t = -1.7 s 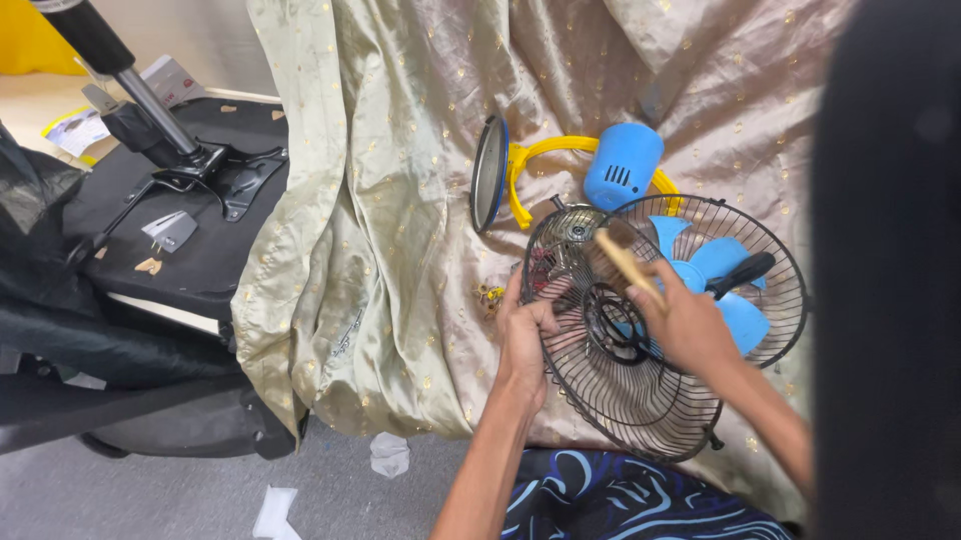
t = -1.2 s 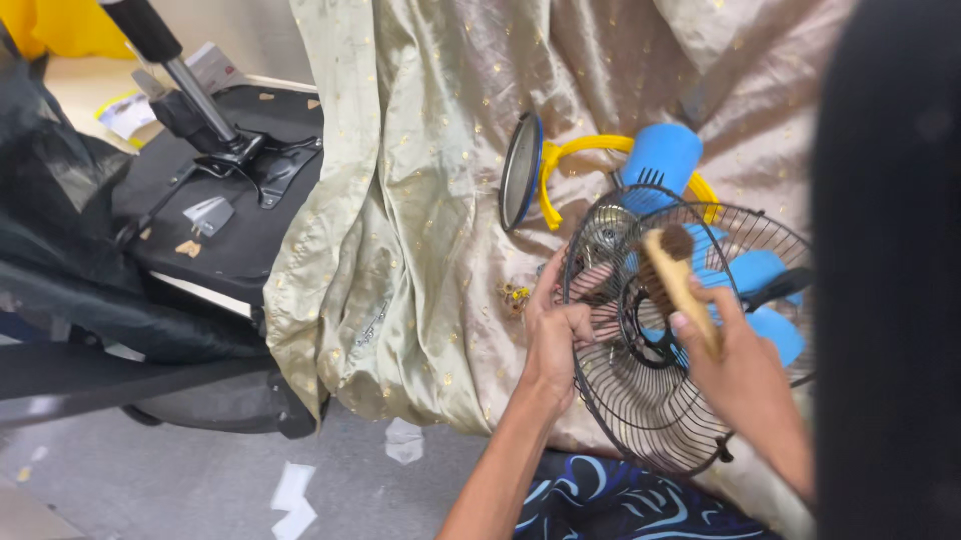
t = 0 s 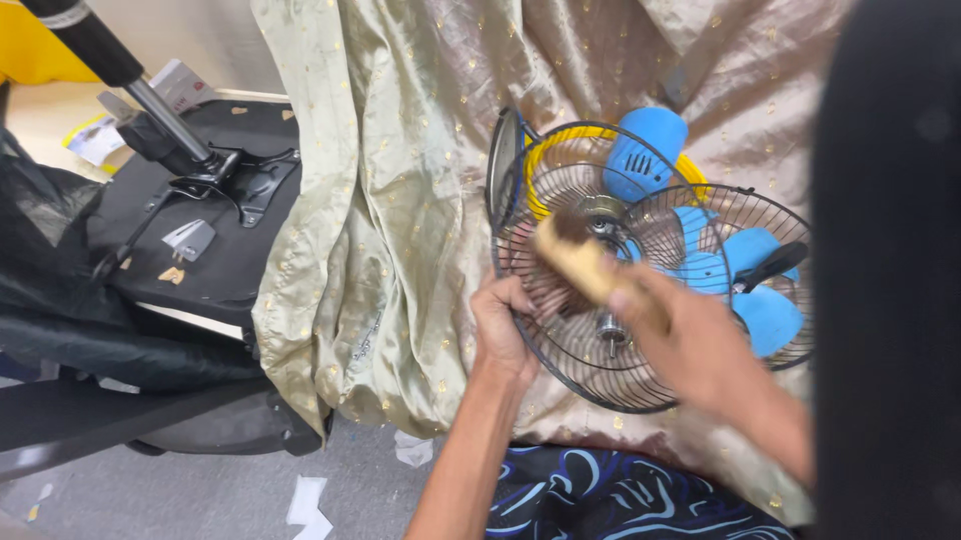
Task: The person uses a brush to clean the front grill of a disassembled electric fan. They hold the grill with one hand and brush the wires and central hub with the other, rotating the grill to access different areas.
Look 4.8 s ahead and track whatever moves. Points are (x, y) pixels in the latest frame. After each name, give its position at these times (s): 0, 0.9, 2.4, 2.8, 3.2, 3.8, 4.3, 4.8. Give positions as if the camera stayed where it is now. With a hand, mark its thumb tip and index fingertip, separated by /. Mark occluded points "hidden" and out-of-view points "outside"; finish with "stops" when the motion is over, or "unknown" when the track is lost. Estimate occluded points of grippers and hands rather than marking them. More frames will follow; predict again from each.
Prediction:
black wire fan grill: (601, 262) (525, 241) (595, 265) (601, 268) (605, 273) (610, 272) (614, 263) (629, 266)
wooden cleaning brush: (598, 274) (634, 264) (605, 248) (637, 250) (634, 231) (629, 227) (616, 225) (608, 263)
left hand: (528, 292)/(539, 248) (451, 289)/(455, 230) (517, 303)/(526, 265) (534, 300)/(546, 248) (540, 306)/(553, 251) (554, 288)/(568, 227) (559, 277)/(565, 221) (571, 274)/(549, 247)
right hand: (620, 303)/(622, 273) (640, 282)/(651, 259) (617, 275)/(621, 244) (636, 287)/(653, 246) (638, 247)/(649, 227) (633, 254)/(645, 230) (627, 258)/(635, 234) (628, 297)/(622, 257)

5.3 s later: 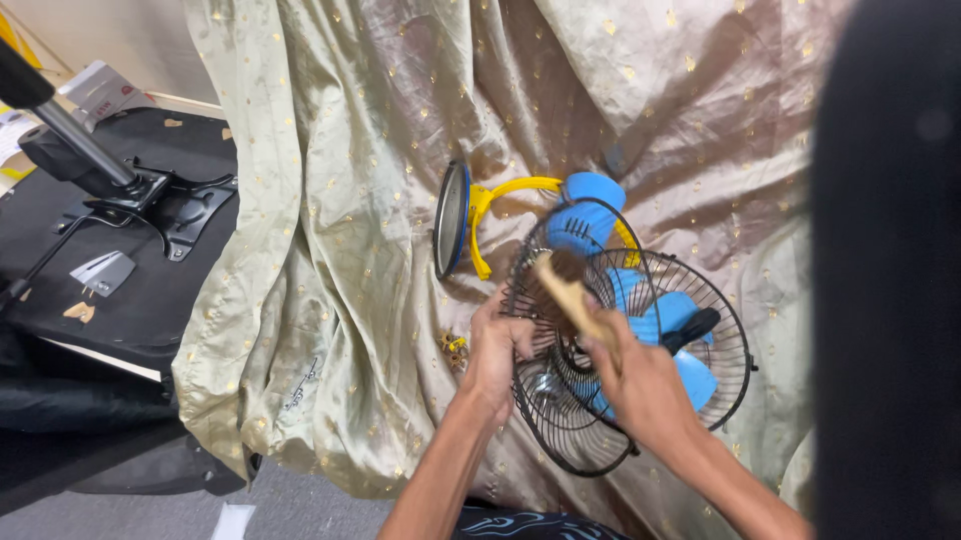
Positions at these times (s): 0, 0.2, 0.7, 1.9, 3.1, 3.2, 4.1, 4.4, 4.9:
black wire fan grill: (580, 341) (586, 341) (576, 331) (566, 314) (595, 327) (610, 335) (579, 298) (591, 272) (570, 263)
wooden cleaning brush: (577, 306) (583, 295) (549, 331) (564, 329) (581, 311) (600, 277) (582, 343) (599, 250) (572, 297)
left hand: (530, 345)/(534, 284) (530, 332)/(542, 273) (519, 334)/(535, 286) (509, 332)/(514, 286) (535, 334)/(540, 293) (547, 340)/(555, 294) (547, 305)/(532, 257) (571, 292)/(566, 240) (550, 284)/(544, 241)
right hand: (588, 338)/(594, 306) (593, 335)/(602, 300) (559, 365)/(562, 322) (581, 392)/(577, 320) (597, 355)/(598, 302) (613, 320)/(616, 271) (577, 361)/(588, 308) (603, 290)/(621, 244) (585, 345)/(589, 296)

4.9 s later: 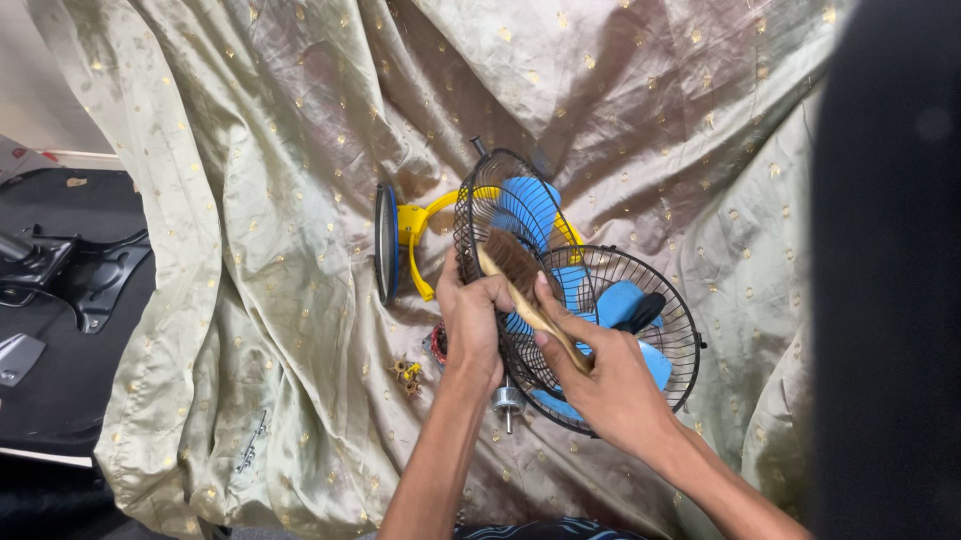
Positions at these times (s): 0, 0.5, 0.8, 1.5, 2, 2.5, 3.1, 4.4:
black wire fan grill: (521, 270) (533, 267) (515, 256) (464, 239) (495, 240) (514, 250) (488, 251) (510, 276)
wooden cleaning brush: (530, 305) (532, 305) (535, 324) (578, 324) (503, 309) (508, 316) (527, 354) (530, 361)
left hand: (504, 296)/(492, 251) (500, 293)/(492, 244) (482, 288)/(471, 240) (420, 283)/(402, 225) (466, 266)/(424, 237) (432, 250)/(448, 242) (384, 245)/(426, 230) (404, 266)/(440, 254)
right hand: (550, 352)/(548, 300) (545, 342)/(548, 280) (548, 361)/(543, 300) (587, 356)/(577, 298) (521, 347)/(513, 287) (541, 362)/(525, 294) (563, 395)/(536, 344) (571, 401)/(531, 338)

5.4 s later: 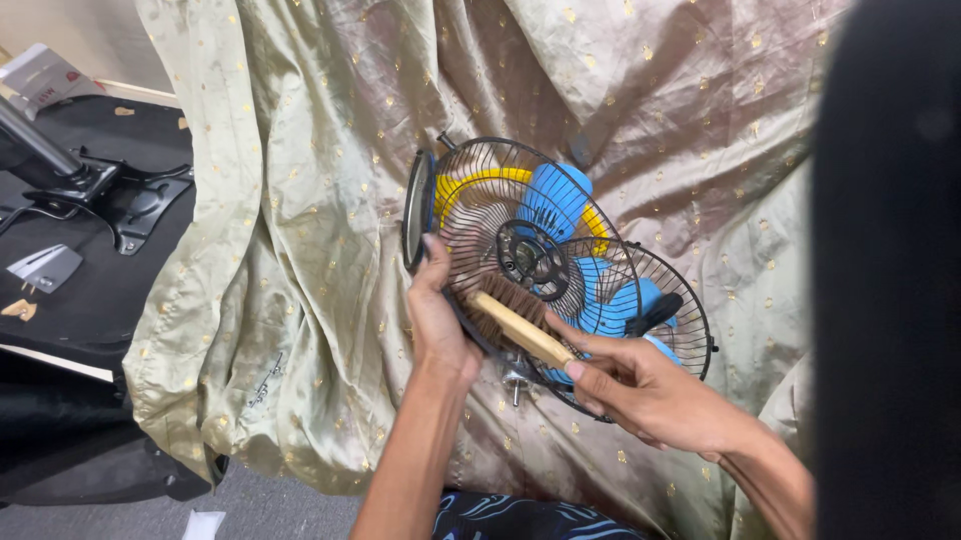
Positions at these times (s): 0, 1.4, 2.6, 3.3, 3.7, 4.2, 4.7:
black wire fan grill: (532, 260) (568, 276) (548, 259) (530, 254) (566, 273) (593, 293) (539, 239)
wooden cleaning brush: (532, 332) (554, 313) (552, 333) (550, 338) (552, 305) (565, 301) (549, 328)
left hand: (429, 240)/(461, 239) (487, 232)/(517, 240) (448, 228)/(487, 228) (445, 230)/(478, 227) (487, 242)/(515, 250) (505, 256)/(534, 248) (429, 206)/(478, 202)
right hand: (569, 367)/(550, 321) (586, 360)/(567, 303) (580, 386)/(555, 315) (575, 380)/(553, 318) (570, 356)/(567, 288) (559, 336)/(566, 257) (571, 364)/(555, 299)

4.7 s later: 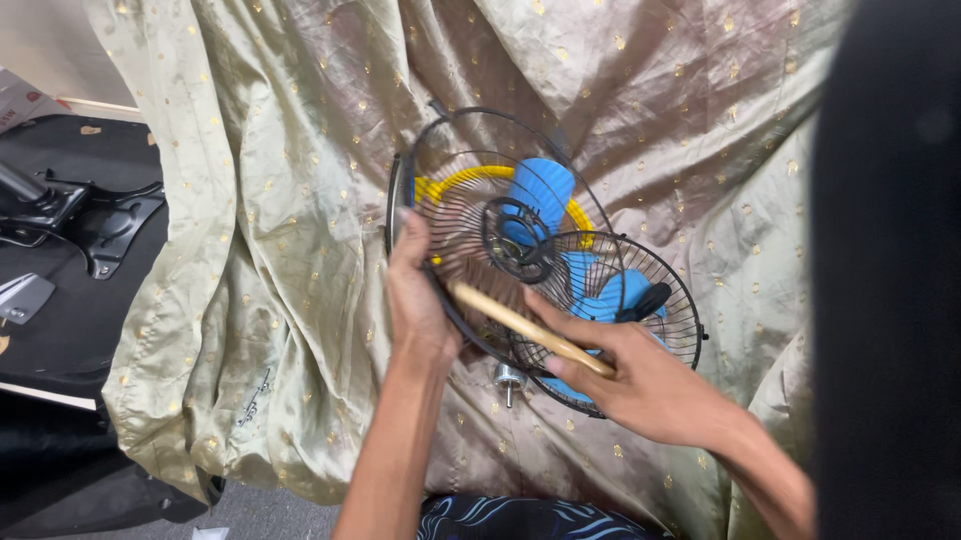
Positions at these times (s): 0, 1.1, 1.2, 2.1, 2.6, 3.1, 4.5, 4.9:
black wire fan grill: (517, 240) (535, 239) (513, 242) (565, 297) (499, 238) (503, 228) (507, 228) (519, 241)
wooden cleaning brush: (532, 330) (502, 271) (533, 282) (586, 279) (524, 302) (544, 315) (560, 332) (528, 308)
left hand: (402, 214)/(452, 207) (437, 232)/(428, 207) (481, 236)/(426, 200) (554, 261)/(503, 213) (467, 171)/(430, 142) (480, 174)/(439, 142) (517, 202)/(459, 162) (474, 191)/(448, 167)
right hand: (555, 366)/(536, 300) (535, 307)/(519, 258) (549, 282)/(532, 243) (579, 269)/(556, 235) (546, 336)/(533, 280) (559, 350)/(545, 291) (564, 319)/(534, 307) (547, 336)/(538, 273)

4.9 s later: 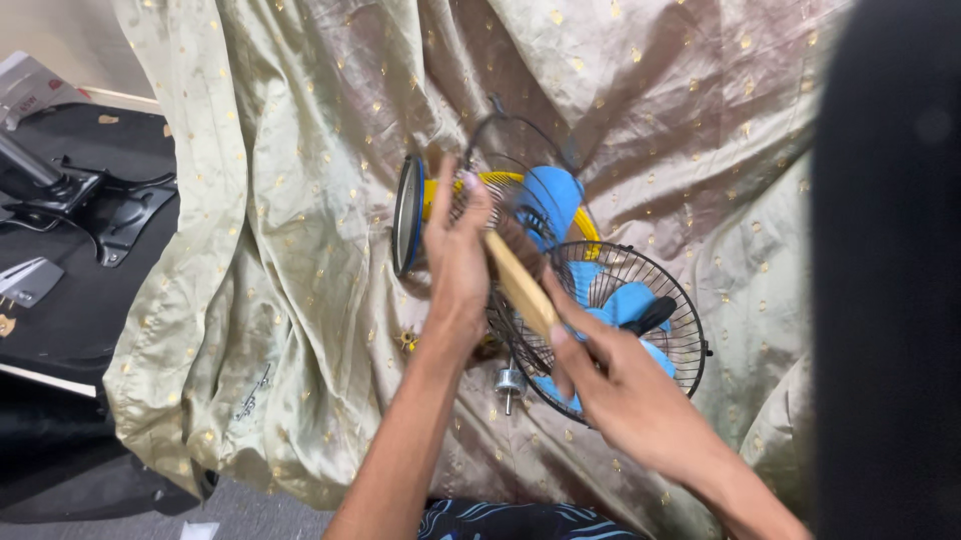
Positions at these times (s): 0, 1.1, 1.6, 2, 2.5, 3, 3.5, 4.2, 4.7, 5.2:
black wire fan grill: (526, 233) (495, 200) (510, 204) (490, 230) (471, 211) (527, 249) (538, 213) (570, 251) (495, 173) (493, 190)
wooden cleaning brush: (532, 300) (569, 334) (569, 364) (593, 342) (561, 349) (567, 266) (587, 345) (629, 277) (570, 302) (579, 318)
left hand: (483, 180)/(457, 156) (466, 170)/(411, 120) (503, 206)/(455, 140) (518, 218)/(452, 154) (487, 206)/(429, 152) (537, 241)/(493, 177) (541, 205)/(493, 148) (591, 244)/(547, 178) (460, 148)/(403, 99) (413, 174)/(399, 139)
right hand: (550, 328)/(544, 266) (604, 337)/(614, 394) (586, 360)/(598, 403) (601, 319)/(598, 386) (581, 353)/(596, 413) (586, 282)/(575, 244) (584, 327)/(557, 308) (635, 246)/(612, 253) (578, 328)/(578, 304) (590, 336)/(574, 286)

